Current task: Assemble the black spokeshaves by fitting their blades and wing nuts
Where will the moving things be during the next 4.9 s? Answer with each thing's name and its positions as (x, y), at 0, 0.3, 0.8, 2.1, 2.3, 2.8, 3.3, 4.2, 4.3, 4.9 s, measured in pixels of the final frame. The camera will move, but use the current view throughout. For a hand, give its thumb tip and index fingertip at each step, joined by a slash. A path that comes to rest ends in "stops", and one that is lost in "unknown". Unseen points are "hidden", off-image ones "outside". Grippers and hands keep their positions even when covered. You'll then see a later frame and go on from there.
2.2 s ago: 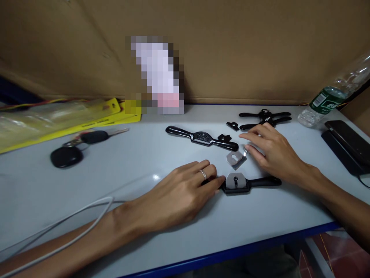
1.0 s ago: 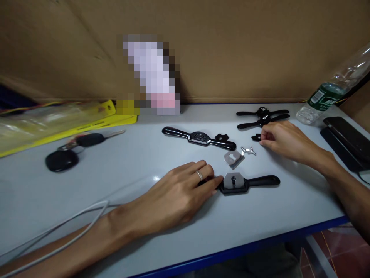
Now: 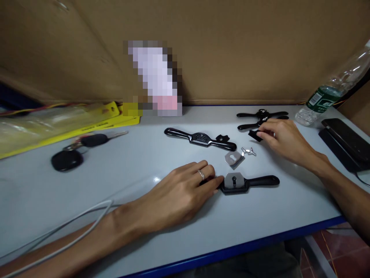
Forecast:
black cap plate: (255, 135) (237, 172) (233, 182) stops
silver wing nut: (252, 151) hidden hidden (240, 163) (232, 176) hidden hidden (233, 177) stops
right hand: (260, 133)/(259, 138) (241, 163)/(245, 170) (236, 167)/(236, 178) (242, 163)/(242, 168) (232, 173)/(238, 181) (230, 174)/(237, 182) (229, 177)/(236, 185) (235, 171)/(237, 177) (236, 172)/(236, 176) (231, 173)/(227, 181)

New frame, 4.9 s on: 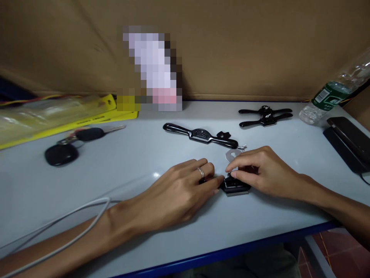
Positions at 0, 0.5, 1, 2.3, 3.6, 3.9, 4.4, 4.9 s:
right hand: (232, 171)/(228, 179) (237, 168)/(243, 177) (234, 160)/(247, 169) (241, 178)/(240, 190) (239, 169)/(249, 183) (236, 178)/(248, 192) (229, 185)/(242, 193) (238, 177)/(242, 184)

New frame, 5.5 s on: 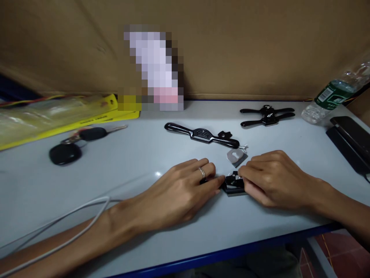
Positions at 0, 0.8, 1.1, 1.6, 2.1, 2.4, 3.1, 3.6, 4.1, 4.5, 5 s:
left hand: (215, 185)/(223, 182) (218, 186)/(226, 176) (217, 186)/(228, 174) (215, 185)/(229, 175) (215, 184)/(223, 178) (214, 184)/(222, 180) (216, 185)/(224, 178) (215, 184)/(224, 179) (215, 183)/(225, 176) (214, 184)/(224, 177) (216, 185)/(221, 184)
right hand: (246, 177)/(247, 185) (253, 171)/(252, 177) (252, 176)/(249, 179) (250, 177)/(247, 180) (254, 176)/(257, 183) (251, 178)/(250, 187) (247, 177)/(242, 180) (235, 180)/(242, 178) (236, 178)/(238, 177) (253, 174)/(256, 174) (253, 186)/(251, 185)

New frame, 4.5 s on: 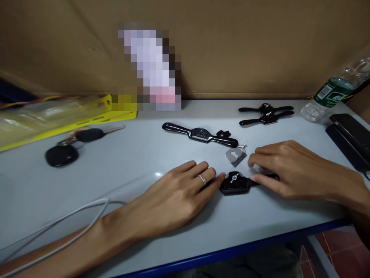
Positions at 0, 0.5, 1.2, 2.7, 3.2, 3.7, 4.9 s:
left hand: (213, 184)/(223, 177) (214, 185)/(220, 184) (215, 187)/(219, 189) (213, 183)/(221, 183) (214, 185)/(221, 181) (214, 185)/(219, 182) (217, 189)/(226, 172)
right hand: (252, 173)/(255, 173) (252, 185)/(250, 184) (256, 181)/(251, 189) (250, 186)/(242, 184) (233, 177)/(238, 178) (230, 175)/(238, 177) (265, 156)/(256, 158)

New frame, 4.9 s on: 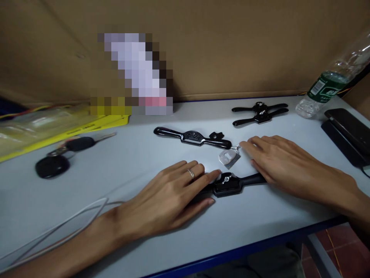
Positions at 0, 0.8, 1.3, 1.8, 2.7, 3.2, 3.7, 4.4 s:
black spokeshave: (227, 186) (226, 188) (227, 189) (226, 189) (273, 161) (274, 132) stops
black spokeshave: (193, 137) (193, 137) (193, 137) (193, 137) (194, 143) (212, 170) (218, 185) (224, 186)
black cap plate: (227, 183) (227, 183) (227, 183) (228, 185) hidden hidden (274, 130) (274, 130)
silver wing nut: (227, 179) (227, 179) (227, 179) (226, 181) hidden hidden (274, 127) (274, 127)
silver wing nut: (236, 148) (236, 148) (236, 148) (236, 148) (236, 148) (236, 148) (272, 181) (229, 129)
left hand: (211, 192)/(220, 174) (213, 193)/(220, 176) (212, 192)/(219, 178) (213, 193)/(221, 177) (186, 149)/(196, 136) (201, 175)/(213, 163) (210, 191)/(218, 176) (206, 189)/(218, 179)
right hand: (260, 155)/(250, 158) (264, 161)/(238, 145) (261, 156)/(243, 145) (249, 184)/(237, 178) (280, 158)/(274, 164) (277, 132)/(264, 128) (269, 188)/(276, 178) (236, 162)/(231, 156)

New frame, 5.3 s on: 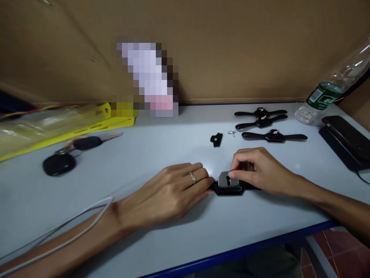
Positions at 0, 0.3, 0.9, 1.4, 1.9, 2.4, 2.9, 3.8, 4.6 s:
black cap plate: (216, 140) (216, 140) (216, 140) (239, 164) (245, 166) (229, 183) stops
silver wing nut: (232, 133) (232, 133) (232, 133) (232, 133) (232, 133) (232, 133) (232, 133) hidden (232, 182)
right hand: (230, 175)/(236, 179) (232, 176)/(237, 180) (236, 154)/(222, 148) (240, 155)/(229, 147) (244, 164)/(244, 166) (231, 182)/(235, 187) (235, 153)/(231, 152) (255, 153)/(248, 157) (229, 179)/(233, 181)

